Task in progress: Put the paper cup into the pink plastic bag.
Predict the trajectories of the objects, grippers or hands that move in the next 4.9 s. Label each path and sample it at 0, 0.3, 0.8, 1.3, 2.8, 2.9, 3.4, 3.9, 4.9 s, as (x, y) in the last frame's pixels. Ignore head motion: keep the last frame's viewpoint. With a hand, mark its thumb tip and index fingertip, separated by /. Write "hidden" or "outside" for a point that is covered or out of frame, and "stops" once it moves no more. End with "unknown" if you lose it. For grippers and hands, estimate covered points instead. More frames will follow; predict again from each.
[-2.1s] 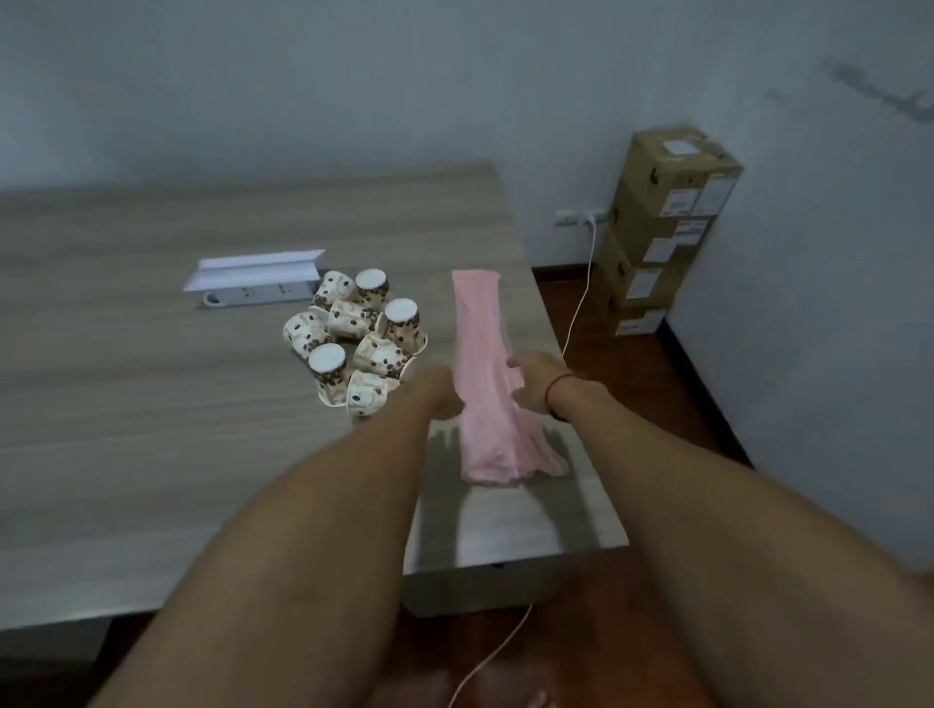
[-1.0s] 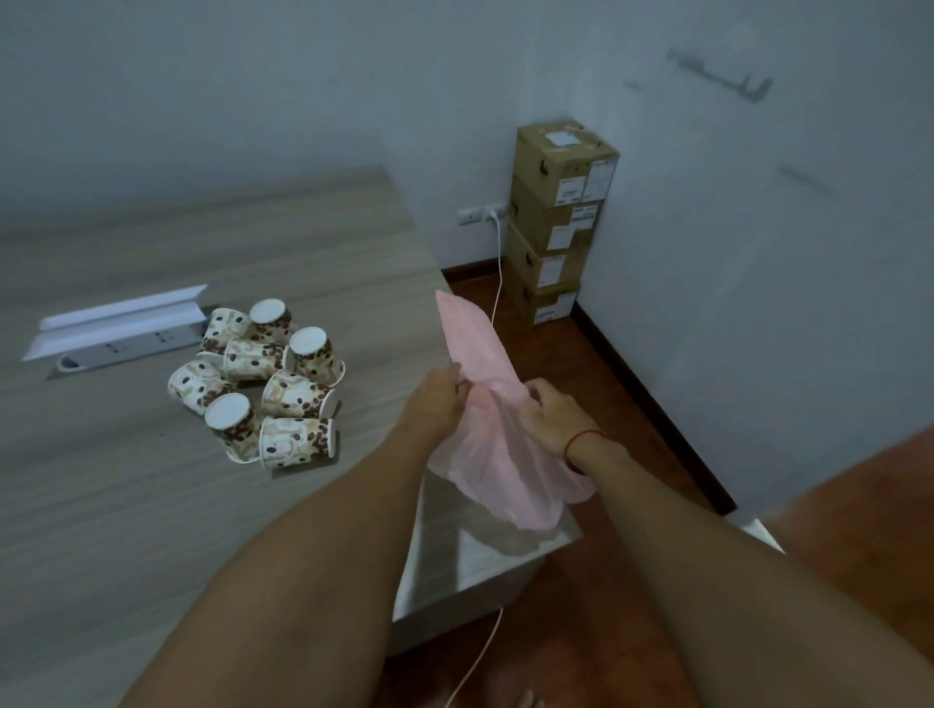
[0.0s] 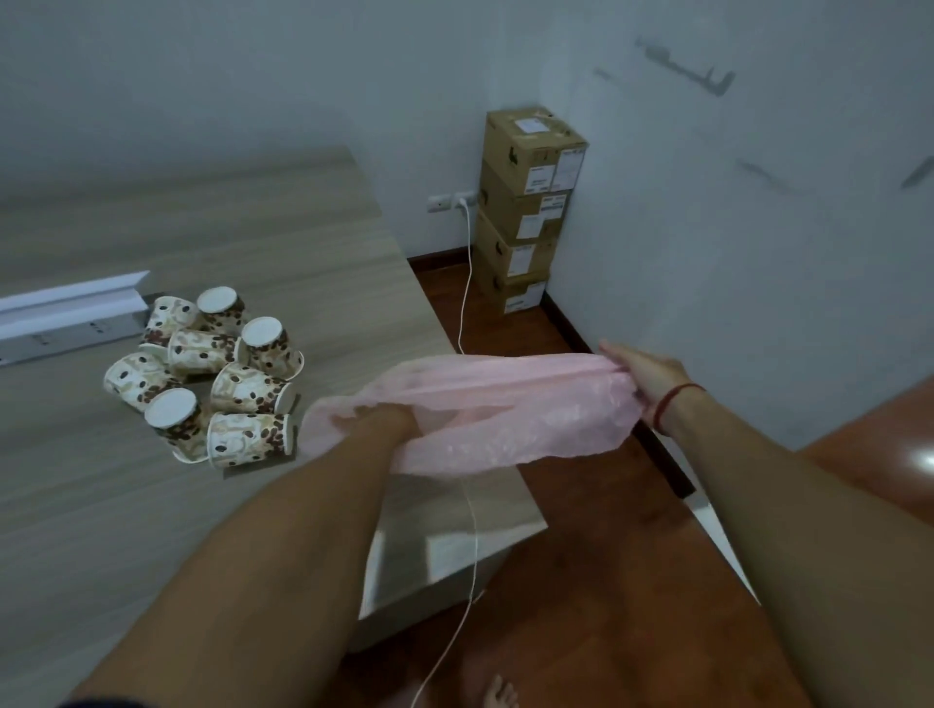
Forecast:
pink plastic bag: (489, 412) (464, 407) (383, 388) (378, 398) (357, 376) (349, 380) (344, 376) (363, 378) (323, 378)
patterned paper cup: (250, 438) (250, 438) (250, 438) (279, 426) hidden hidden hidden hidden hidden
patterned paper cup: (250, 391) (250, 391) (250, 391) (250, 391) (250, 391) (250, 391) (269, 397) (289, 412) hidden
left hand: (427, 426)/(397, 404) (454, 321)/(441, 342) (297, 379)/(310, 389) (235, 439)/(213, 434) (332, 365)/(352, 346) (289, 362)/(300, 352) (232, 366)/(232, 361) (250, 379)/(236, 362) (206, 375)/(212, 363)
right hand: (592, 343)/(596, 354) (531, 371)/(542, 388) (415, 343)/(432, 371) (389, 375)/(397, 398) (379, 322)/(375, 331) (377, 328)/(372, 336) (344, 345)/(339, 351) (366, 358)/(364, 356) (333, 337)/(324, 338)

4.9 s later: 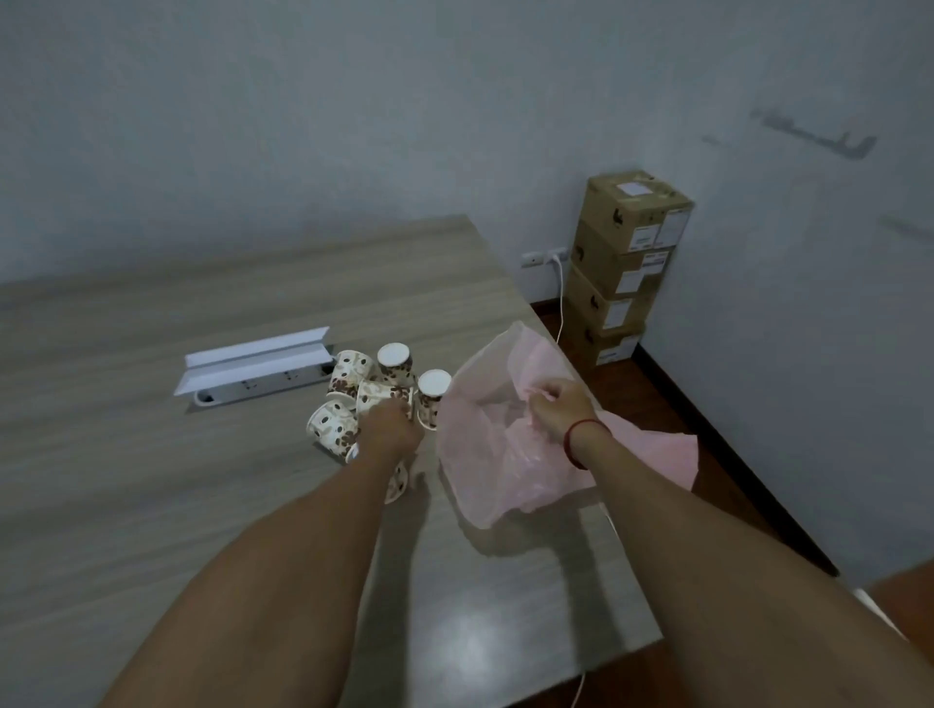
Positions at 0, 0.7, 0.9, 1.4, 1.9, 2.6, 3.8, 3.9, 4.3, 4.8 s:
pink plastic bag: (525, 435) (520, 429) (531, 418) (504, 406) (510, 410) (533, 402) (509, 398) (514, 398) (482, 406) (482, 408)
patterned paper cup: (382, 473) (444, 398) (491, 384) hidden hidden hidden hidden hidden hidden hidden
patterned paper cup: (394, 363) (394, 363) (394, 363) (394, 363) (394, 363) (394, 363) (476, 329) (485, 351) (451, 373) (412, 397)
left hand: (414, 425)/(412, 414) (439, 369)/(417, 367) (493, 364)/(462, 369) (430, 383)/(426, 364) (444, 376)/(429, 354) (493, 342)/(516, 375) (454, 305)/(443, 317) (474, 325)/(460, 335) (437, 352)/(444, 368) (371, 376)/(361, 382)
right hand: (538, 396)/(525, 397) (529, 380)/(516, 380) (537, 350)/(525, 351) (507, 354)/(498, 359) (512, 369)/(506, 376) (562, 320)/(549, 324) (534, 312)/(525, 317) (540, 309)/(530, 318) (497, 314)/(487, 323) (444, 359)/(440, 367)

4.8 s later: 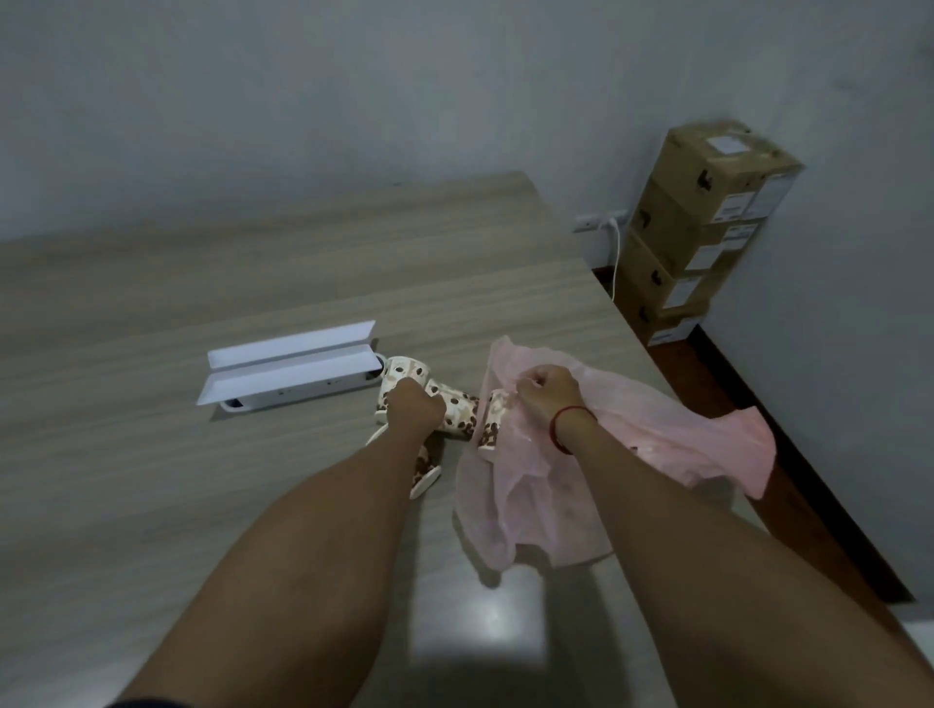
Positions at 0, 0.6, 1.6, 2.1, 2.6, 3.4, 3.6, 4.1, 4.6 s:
pink plastic bag: (576, 453) (584, 461) (575, 477) (568, 476) (586, 501) (587, 483) (578, 476) (558, 448) (568, 461)
patterned paper cup: (452, 410) (468, 382) hidden hidden hidden hidden hidden hidden hidden
patterned paper cup: (417, 467) (417, 467) (414, 473) (413, 470) (495, 417) (498, 402) (496, 423) stops
patterned paper cup: (401, 380) (401, 380) (401, 380) (401, 380) (401, 380) (401, 380) (401, 380) (408, 382) (474, 384)
left hand: (433, 396)/(419, 399) (433, 369)/(443, 377) (406, 415)/(401, 402) (380, 450)/(370, 443) (467, 415)/(472, 416) (565, 436)/(575, 437) (467, 407)/(475, 400) (427, 400)/(397, 394) (474, 388)/(455, 394)
right hand: (530, 386)/(521, 392) (551, 375)/(536, 384) (524, 392)/(510, 402) (483, 424)/(481, 435) (557, 392)/(543, 395) (575, 374)/(562, 384) (552, 382)/(536, 393) (513, 407)/(512, 413) (535, 367)/(520, 370)

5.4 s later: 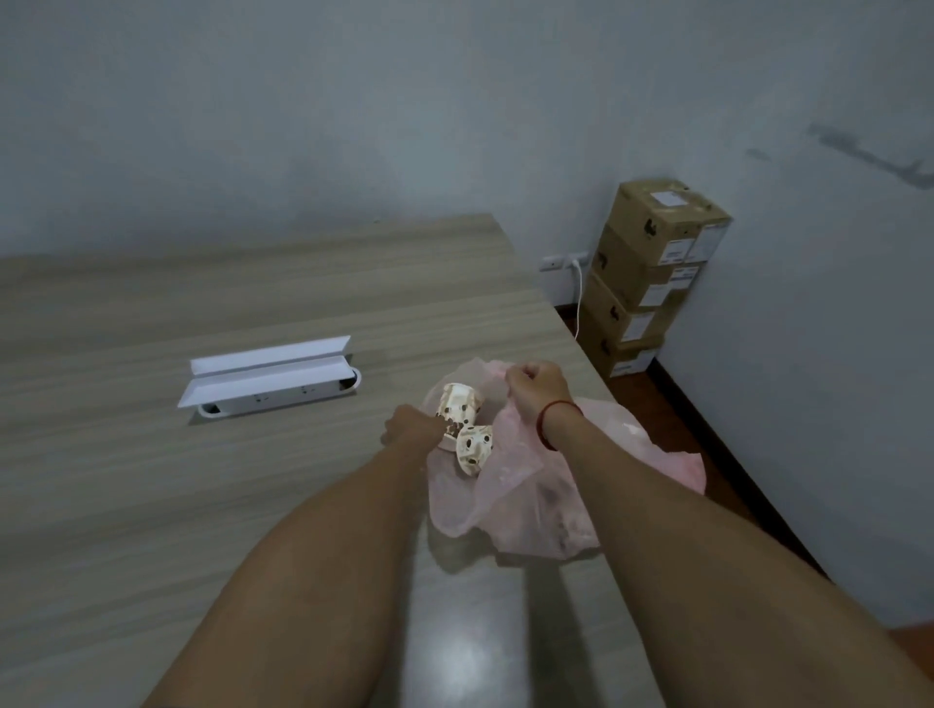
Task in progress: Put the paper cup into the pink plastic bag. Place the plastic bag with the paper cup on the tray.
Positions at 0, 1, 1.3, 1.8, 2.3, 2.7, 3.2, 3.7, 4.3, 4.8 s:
pink plastic bag: (533, 460) (518, 461) (530, 405) (677, 402) outside hidden hidden hidden hidden hidden
patterned paper cup: (474, 448) (495, 412) (504, 372) (846, 495) outside hidden hidden hidden hidden hidden
patterned paper cup: (457, 412) (479, 375) (510, 339) (702, 320) outside hidden hidden hidden hidden hidden
left hand: (451, 422)/(425, 429) (436, 356)/(449, 380) (424, 290)/(423, 304) (662, 249)/(647, 253) outside unknown
right hand: (515, 374)/(508, 384) (548, 373)/(538, 383) (635, 305)/(617, 306) (858, 296)/(822, 304) unknown

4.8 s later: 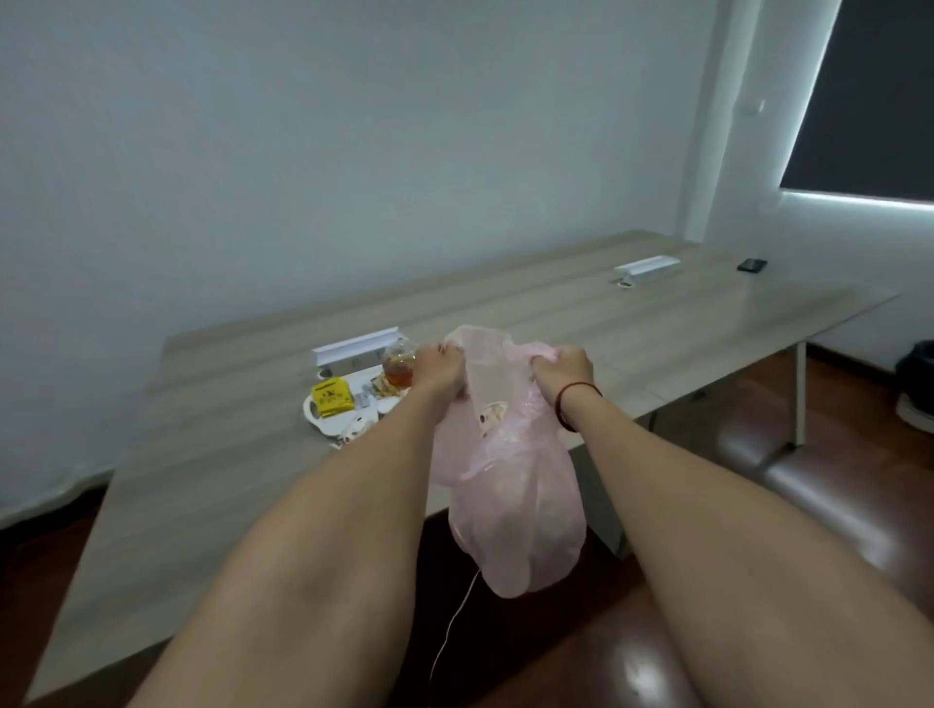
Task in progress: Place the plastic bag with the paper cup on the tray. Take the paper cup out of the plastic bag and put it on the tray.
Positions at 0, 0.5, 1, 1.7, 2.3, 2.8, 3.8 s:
pink plastic bag: (506, 464) (543, 339) (535, 359) (516, 371) (530, 354) (551, 343) (499, 368)
patterned paper cup: (493, 416) (529, 333) (524, 353) (508, 362) (508, 362) hidden hidden
patterned paper cup: hidden hidden hidden (454, 377) (486, 290) (539, 284) (489, 320)
left hand: (451, 350)/(465, 359) (485, 298)/(491, 304) (479, 326)/(483, 337) (454, 384)/(448, 375) (462, 296)/(446, 304) (509, 296)/(497, 306) (419, 359)/(419, 361)
right hand: (538, 362)/(533, 367) (566, 292)/(566, 299) (554, 315)/(549, 326) (512, 326)/(509, 335) (543, 299)/(537, 311) (554, 287)/(560, 291) (491, 320)/(493, 330)

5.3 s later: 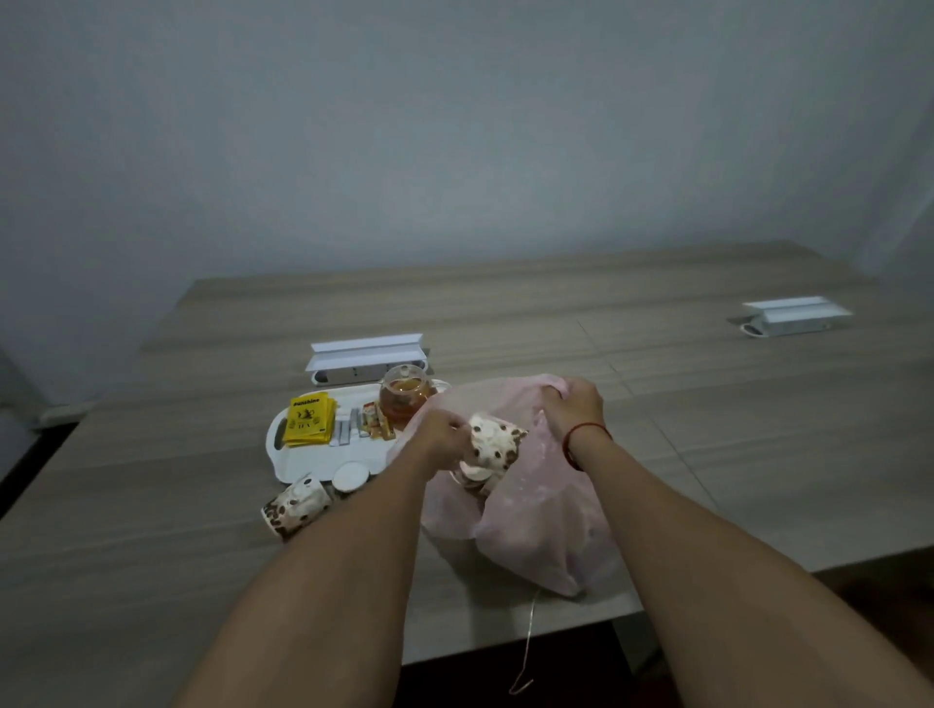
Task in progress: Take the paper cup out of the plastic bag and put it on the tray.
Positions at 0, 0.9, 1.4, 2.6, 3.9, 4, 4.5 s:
pink plastic bag: (525, 489) (476, 503) (485, 504) (453, 499) (458, 509) (458, 507) (422, 478)
patterned paper cup: (493, 442) (439, 494) (439, 494) hidden hidden hidden hidden
patterned paper cup: (296, 505) (296, 505) (296, 505) (309, 490) hidden hidden hidden
left hand: (465, 434)/(474, 438) (369, 493)/(357, 457) (367, 442)/(333, 436) (327, 501)/(286, 481) (375, 510)/(361, 521) (367, 518)/(364, 525) (296, 443)/(291, 441)
right hand: (555, 392)/(546, 407) (449, 452)/(453, 473) (460, 441)/(457, 459) (415, 449)/(412, 470) (440, 448)/(436, 459) (439, 447)/(437, 458) (513, 387)/(514, 385)

